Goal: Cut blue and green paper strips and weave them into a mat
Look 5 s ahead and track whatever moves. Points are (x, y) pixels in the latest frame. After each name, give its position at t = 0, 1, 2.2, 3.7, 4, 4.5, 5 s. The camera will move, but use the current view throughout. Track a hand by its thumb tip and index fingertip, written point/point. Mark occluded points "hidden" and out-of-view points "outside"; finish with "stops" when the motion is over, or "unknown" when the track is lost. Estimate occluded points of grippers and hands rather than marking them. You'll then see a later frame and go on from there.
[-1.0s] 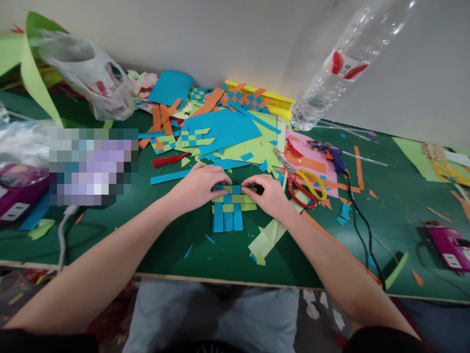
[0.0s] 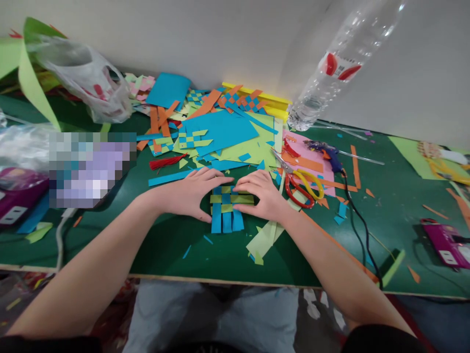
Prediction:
left hand: (216, 220)/(233, 181) (218, 212)/(228, 184) (216, 208)/(225, 188) (220, 192)/(226, 186) (217, 189)/(222, 184) (226, 207)/(233, 194) (228, 212)/(237, 189)
right hand: (234, 207)/(234, 192) (232, 218)/(227, 191) (246, 209)/(232, 188) (251, 190)/(244, 185) (247, 206)/(247, 203) (243, 211)/(245, 205) (244, 209)/(247, 209)

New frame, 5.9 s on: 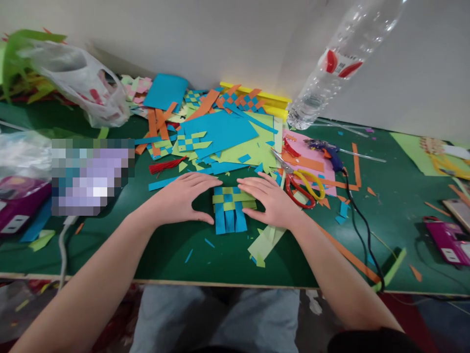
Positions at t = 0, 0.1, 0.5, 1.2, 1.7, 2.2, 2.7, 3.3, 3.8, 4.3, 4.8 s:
left hand: (215, 221)/(223, 184) (214, 219)/(221, 184) (214, 214)/(222, 186) (216, 213)/(221, 191) (216, 213)/(220, 190) (228, 207)/(239, 190) (230, 212)/(242, 192) (231, 213)/(244, 191) (219, 193)/(230, 175) (217, 197)/(208, 188) (211, 196)/(212, 192)
right hand: (245, 208)/(237, 189) (244, 209)/(239, 192) (242, 217)/(240, 197) (240, 220)/(237, 198) (241, 215)/(239, 199) (247, 205)/(246, 211) (248, 205)/(252, 213) (241, 213)/(238, 206) (240, 215)/(234, 195) (239, 217)/(233, 186) (238, 222)/(234, 184)

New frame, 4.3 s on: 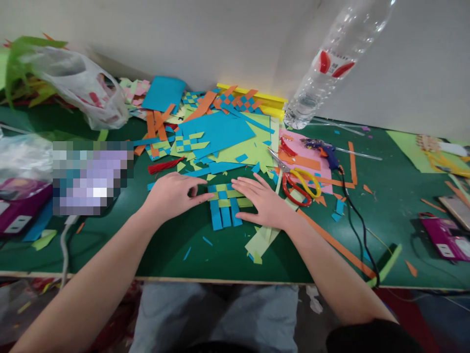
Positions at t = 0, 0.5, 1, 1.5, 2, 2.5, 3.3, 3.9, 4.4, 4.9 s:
left hand: (214, 196)/(205, 188) (209, 196)/(209, 192) (211, 201)/(209, 189) (212, 200)/(209, 200) (212, 195)/(211, 198) (213, 197)/(206, 204) (213, 195)/(216, 194) (215, 199)/(214, 199) (217, 201)/(215, 203) (219, 204)/(220, 204)
right hand: (236, 216)/(229, 186) (235, 221)/(231, 184) (236, 219)/(234, 184) (234, 220)/(234, 185) (235, 218)/(233, 184) (219, 219)/(218, 190) (220, 219)/(220, 187) (231, 215)/(230, 187) (228, 220)/(225, 188) (227, 219)/(225, 189)

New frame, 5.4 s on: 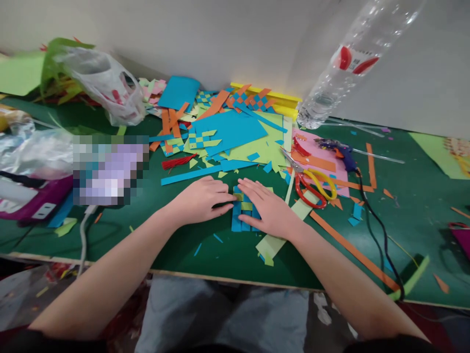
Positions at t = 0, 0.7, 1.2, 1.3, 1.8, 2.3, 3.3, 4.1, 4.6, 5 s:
blue and green woven paper mat: (245, 208) (240, 207) (241, 208) (241, 208) (242, 211) (252, 198) (246, 191) stops
left hand: (232, 206)/(235, 201) (232, 201)/(230, 198) (221, 186)/(233, 184) (223, 188)/(231, 184) (228, 194)/(240, 188) (232, 193)/(237, 194) (232, 190)/(227, 192) (234, 199)/(235, 191) (236, 200)/(235, 190) (238, 201)/(239, 187)
right hand: (238, 218)/(235, 186) (247, 208)/(245, 193) (263, 197)/(254, 206) (260, 200)/(251, 209) (257, 204)/(249, 213) (272, 186)/(258, 184) (262, 192)/(266, 196) (258, 193)/(268, 196) (249, 203)/(255, 198) (249, 201)/(250, 194)

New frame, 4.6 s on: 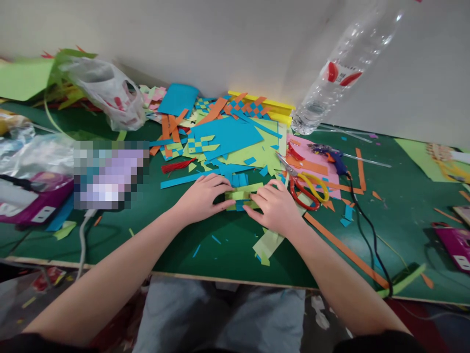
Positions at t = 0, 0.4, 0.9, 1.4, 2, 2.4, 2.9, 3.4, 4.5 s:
left hand: (234, 202)/(233, 193) (236, 203)/(236, 190) (230, 198)/(237, 185) (223, 186)/(228, 176) (221, 180)/(226, 179) (222, 182)/(227, 182) (222, 179)/(227, 182) (218, 183)/(219, 180) (215, 190)/(215, 186)
right hand: (246, 205)/(252, 201) (246, 203)/(247, 197) (245, 204)/(246, 184) (245, 205)/(249, 174) (236, 195)/(233, 182) (233, 193)/(230, 185) (229, 188)/(228, 175) (230, 202)/(228, 177) (226, 206)/(224, 177)

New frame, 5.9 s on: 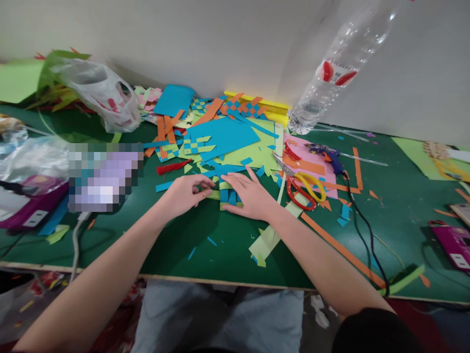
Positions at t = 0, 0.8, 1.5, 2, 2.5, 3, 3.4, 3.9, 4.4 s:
left hand: (215, 192)/(213, 190) (217, 191)/(217, 187) (215, 191)/(217, 189) (214, 188)/(213, 186) (216, 188)/(212, 180) (215, 189)/(213, 184) (217, 198)/(212, 194) (227, 199)/(228, 197) (227, 204)/(231, 199)
right hand: (222, 207)/(219, 178) (222, 207)/(220, 179) (223, 207)/(219, 179) (222, 208)/(220, 179) (222, 207)/(220, 179) (222, 208)/(219, 179) (223, 208)/(221, 179) (222, 206)/(221, 178) (251, 187)/(250, 188)

